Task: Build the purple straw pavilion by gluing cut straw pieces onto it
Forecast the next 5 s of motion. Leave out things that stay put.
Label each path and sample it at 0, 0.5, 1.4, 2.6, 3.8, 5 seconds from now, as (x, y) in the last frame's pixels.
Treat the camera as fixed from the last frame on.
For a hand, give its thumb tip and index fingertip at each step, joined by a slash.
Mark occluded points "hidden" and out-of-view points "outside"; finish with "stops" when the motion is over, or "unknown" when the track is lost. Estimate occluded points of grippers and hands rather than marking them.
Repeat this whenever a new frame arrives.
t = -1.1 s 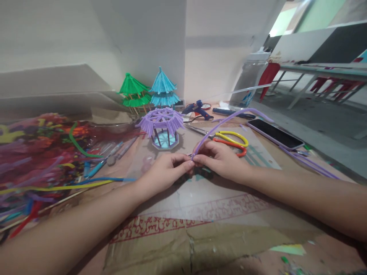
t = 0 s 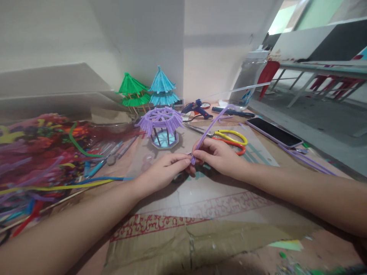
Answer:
long purple pipe cleaner: (209, 128) (208, 128) (207, 125) (207, 128) (216, 122) (213, 128)
left hand: (192, 163)/(195, 174) (196, 170)/(195, 177) (194, 163)/(194, 175) stops

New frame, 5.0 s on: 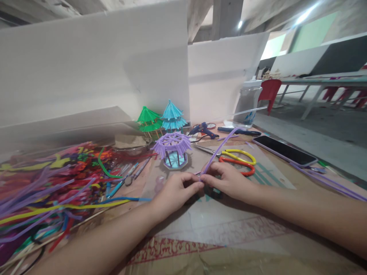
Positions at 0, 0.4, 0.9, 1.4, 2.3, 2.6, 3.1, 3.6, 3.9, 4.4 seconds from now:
long purple pipe cleaner: (218, 150) (219, 149) (212, 147) (209, 148) (208, 143) (215, 147) (215, 148) (219, 144) (218, 148) (214, 150)

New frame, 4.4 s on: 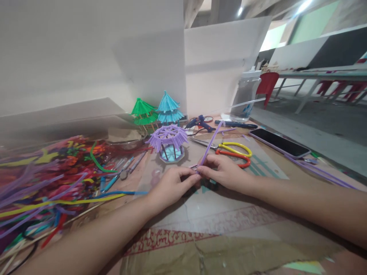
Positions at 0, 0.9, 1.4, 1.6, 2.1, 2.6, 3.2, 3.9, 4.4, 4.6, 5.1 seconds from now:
long purple pipe cleaner: (211, 142) (209, 143) (210, 141) (211, 139) (215, 138) (198, 144) (205, 142) (208, 141) (207, 138) stops

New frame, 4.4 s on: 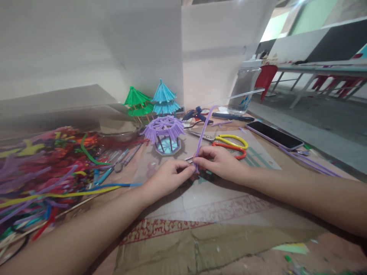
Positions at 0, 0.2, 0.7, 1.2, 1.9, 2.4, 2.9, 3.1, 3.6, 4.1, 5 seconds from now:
left hand: (196, 168)/(195, 181) (196, 168)/(196, 180) (193, 164)/(193, 179) (197, 174)/(196, 177) (198, 175)/(196, 179) (198, 173)/(197, 177) (197, 173)/(196, 178) (197, 173)/(196, 177) (197, 171)/(197, 177) (197, 170)/(199, 174) (197, 173)/(197, 178)

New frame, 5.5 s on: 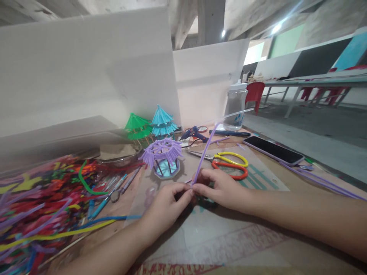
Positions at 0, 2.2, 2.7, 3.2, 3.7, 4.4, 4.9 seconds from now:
long purple pipe cleaner: (205, 151) (204, 158) (202, 159) (201, 160) (203, 158) (203, 159) (195, 147)
smartphone in purple case: (274, 150) hidden (244, 169) (241, 167) (239, 165) (263, 147) (271, 148)
small metal clip: (189, 182) (197, 180) (197, 181) (197, 180) (196, 180) (198, 180) (195, 182)
left hand: (194, 191)/(196, 202) (195, 190)/(193, 203) (195, 191)/(193, 203) (195, 192)/(192, 204) (194, 193)/(191, 205) (196, 193)/(193, 205) (192, 186)/(190, 194)

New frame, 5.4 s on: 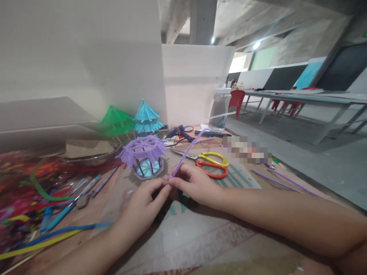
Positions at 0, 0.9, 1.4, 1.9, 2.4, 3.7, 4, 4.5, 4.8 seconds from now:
long purple pipe cleaner: (186, 152) (184, 151) (183, 153) (183, 152) (181, 150) (180, 152) (176, 153) (173, 151) (171, 148)
right hand: (167, 181)/(169, 180) (169, 180)/(172, 183) (170, 178)/(171, 182) (171, 174)/(174, 180) (170, 178)/(171, 183) (170, 176)/(176, 181) (170, 177)/(175, 181) stops

